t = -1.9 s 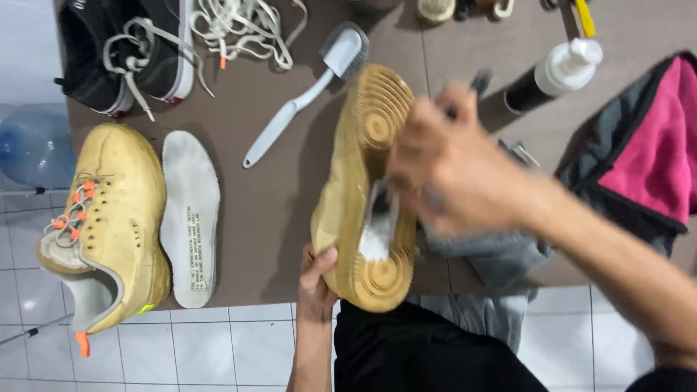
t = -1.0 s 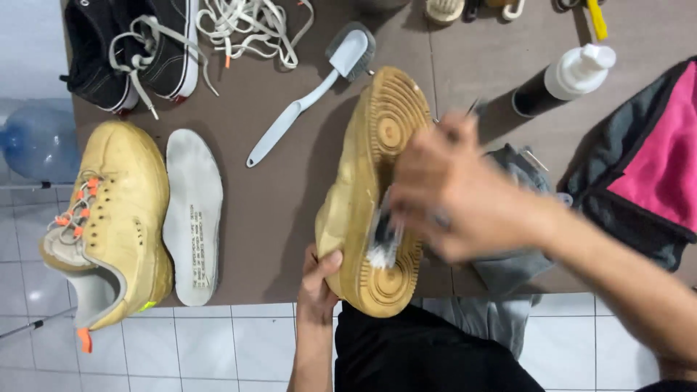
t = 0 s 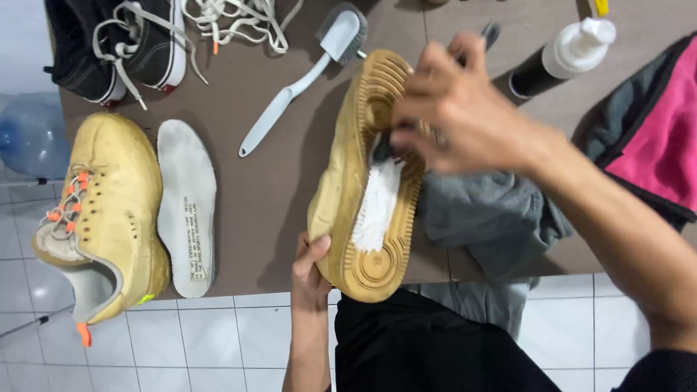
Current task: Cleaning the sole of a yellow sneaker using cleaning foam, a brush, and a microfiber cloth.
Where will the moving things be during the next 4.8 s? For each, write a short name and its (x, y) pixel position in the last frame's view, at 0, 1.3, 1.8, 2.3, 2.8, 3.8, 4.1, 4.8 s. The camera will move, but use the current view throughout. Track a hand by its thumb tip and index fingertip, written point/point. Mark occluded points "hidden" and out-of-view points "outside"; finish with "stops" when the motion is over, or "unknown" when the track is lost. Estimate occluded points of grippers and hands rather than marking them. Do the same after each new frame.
yellow sneaker without laces: (367, 176) (366, 179) (365, 178) (363, 177) (364, 180) (366, 182) (367, 183) (355, 191)
small black scrubbing brush: (436, 94) (442, 115) (416, 174) (430, 130) (436, 132) (437, 125) (445, 119) (410, 187)
left hand: (329, 239)/(350, 216) (332, 238)/(352, 215) (335, 241)/(347, 247) (326, 237)/(345, 225) (333, 239)/(353, 230) (333, 241)/(354, 229) (332, 241)/(351, 221) (314, 248)/(330, 230)
right hand: (396, 136)/(403, 123) (398, 156)/(409, 140) (376, 221)/(389, 216) (393, 169)/(399, 161) (393, 171)/(401, 173) (396, 168)/(404, 165) (401, 160)/(410, 150) (366, 231)/(399, 231)

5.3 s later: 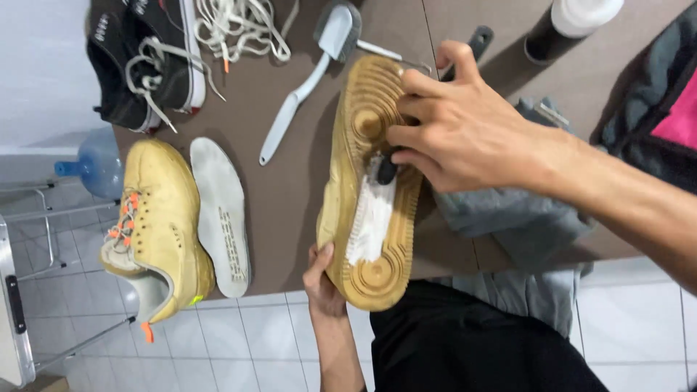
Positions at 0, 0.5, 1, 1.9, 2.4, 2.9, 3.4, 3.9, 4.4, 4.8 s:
small black scrubbing brush: (433, 106) (415, 146) (423, 133) (422, 138) (433, 126) (438, 121) (415, 169) (423, 111) (398, 176) (392, 163)
left hand: (332, 245)/(345, 218) (331, 250)/(340, 228) (330, 252)/(338, 229) (330, 249)/(326, 231) (331, 249)/(339, 218) (331, 249)/(334, 228) (331, 246)/(340, 228) (326, 245)/(337, 219) (331, 248)/(343, 230) (326, 245)/(337, 225)
right hand: (394, 154)/(408, 136) (386, 189)/(404, 187) (393, 182)/(392, 162) (392, 177)/(395, 165) (402, 167)/(389, 149) (402, 161)/(423, 154) (378, 212)/(388, 209) (381, 156)/(388, 142) (361, 227)/(380, 214) (378, 191)/(379, 206)

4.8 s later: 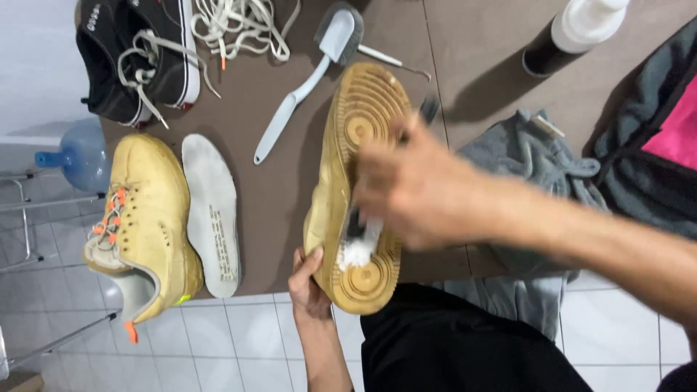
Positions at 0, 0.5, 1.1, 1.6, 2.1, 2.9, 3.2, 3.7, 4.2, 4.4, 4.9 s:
small black scrubbing brush: (392, 169) (411, 140) (419, 113) (378, 205) (419, 119) (404, 161) (409, 133) (383, 207) (426, 108) (376, 215) (411, 124)
left hand: (320, 249)/(332, 228) (325, 251)/(337, 234) (322, 247)/(335, 231) (320, 250)/(329, 250) (319, 248)/(331, 231) (323, 254)/(335, 231) (323, 250)/(338, 232) (323, 255)/(331, 259) (323, 254)/(339, 234) (322, 254)/(334, 244) (322, 254)/(336, 231)
right hand: (377, 196)/(377, 212) (396, 173)/(387, 182) (376, 158)/(389, 136) (345, 256)/(354, 239) (382, 165)/(383, 144) (393, 186)/(388, 204) (372, 185)/(382, 166) (364, 239)/(368, 247) (384, 150)/(403, 133) (349, 260)/(362, 245) (385, 146)/(388, 159)

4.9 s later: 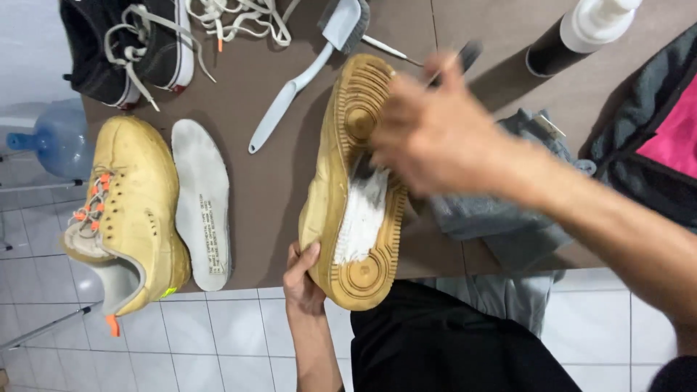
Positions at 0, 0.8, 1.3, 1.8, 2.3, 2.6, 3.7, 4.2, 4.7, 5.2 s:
small black scrubbing brush: (417, 113) (418, 109) (386, 200) (426, 115) (415, 142) (413, 147) (406, 154) (403, 152) (426, 121) (404, 155)
left hand: (318, 245)/(332, 222) (321, 245)/(333, 238) (320, 245)/(327, 252) (316, 243)/(328, 219) (321, 247)/(336, 230) (321, 247)/(335, 234) (321, 248)/(335, 234) (318, 246)/(329, 230) (322, 247)/(334, 231) (321, 248)/(335, 241)
right hand: (390, 135)/(392, 148) (376, 160)/(383, 133) (355, 246)/(370, 229) (383, 159)/(393, 143) (382, 177)/(393, 184) (373, 185)/(389, 181) (387, 181)/(391, 199) (383, 187)/(367, 190) (387, 147)/(403, 159) (381, 180)/(381, 194)

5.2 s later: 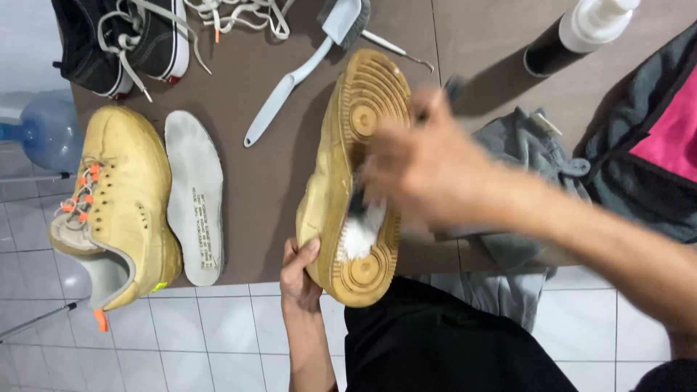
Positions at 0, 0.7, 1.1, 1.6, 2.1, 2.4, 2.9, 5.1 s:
small black scrubbing brush: (404, 148) (406, 154) (426, 120) (401, 180) (417, 128) (391, 176) (432, 109) hidden
left hand: (317, 242)/(331, 235) (316, 242)/(330, 229) (315, 240)/(332, 222) (317, 243)/(328, 242) (313, 239)/(329, 226) (314, 241)/(329, 230) (316, 243)/(333, 223) (322, 244)/(326, 259)
right hand: (380, 173)/(380, 187) (387, 180)/(375, 192) (383, 159)/(396, 148) (358, 216)/(380, 218) (372, 167)/(379, 157) (375, 197)/(371, 203) (389, 146)/(396, 156) outside

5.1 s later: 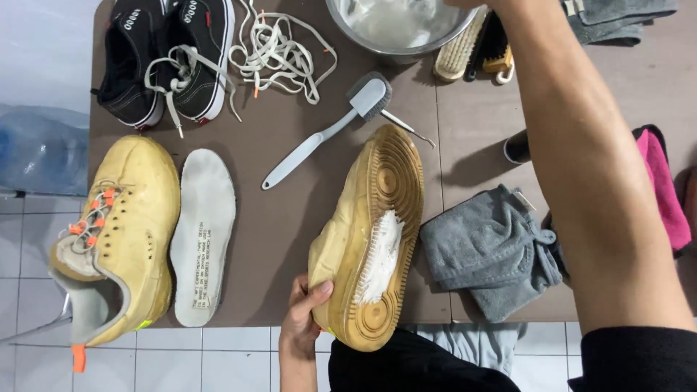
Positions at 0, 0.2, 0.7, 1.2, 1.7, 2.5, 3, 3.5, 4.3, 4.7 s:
yellow sneaker without laces: (367, 240) (367, 241) (364, 238) (350, 236) (355, 239) (355, 238) (356, 237) (371, 237) stops
small black scrubbing brush: hidden hidden hidden (580, 44) (606, 83) (606, 83) (606, 83) (606, 83) hidden hidden
dark grey and pink microfiber cloth: (657, 191) (657, 191) (657, 191) (657, 191) (657, 191) (654, 219) (667, 296) (508, 273) (439, 265) (438, 307)
left hand: (331, 287)/(332, 303) (331, 288)/(335, 300) (324, 286)/(336, 279) (308, 284)/(308, 283) (310, 288)/(307, 287) unknown
right hand: (476, 21)/(462, 19) (487, 34)/(473, 29) unknown

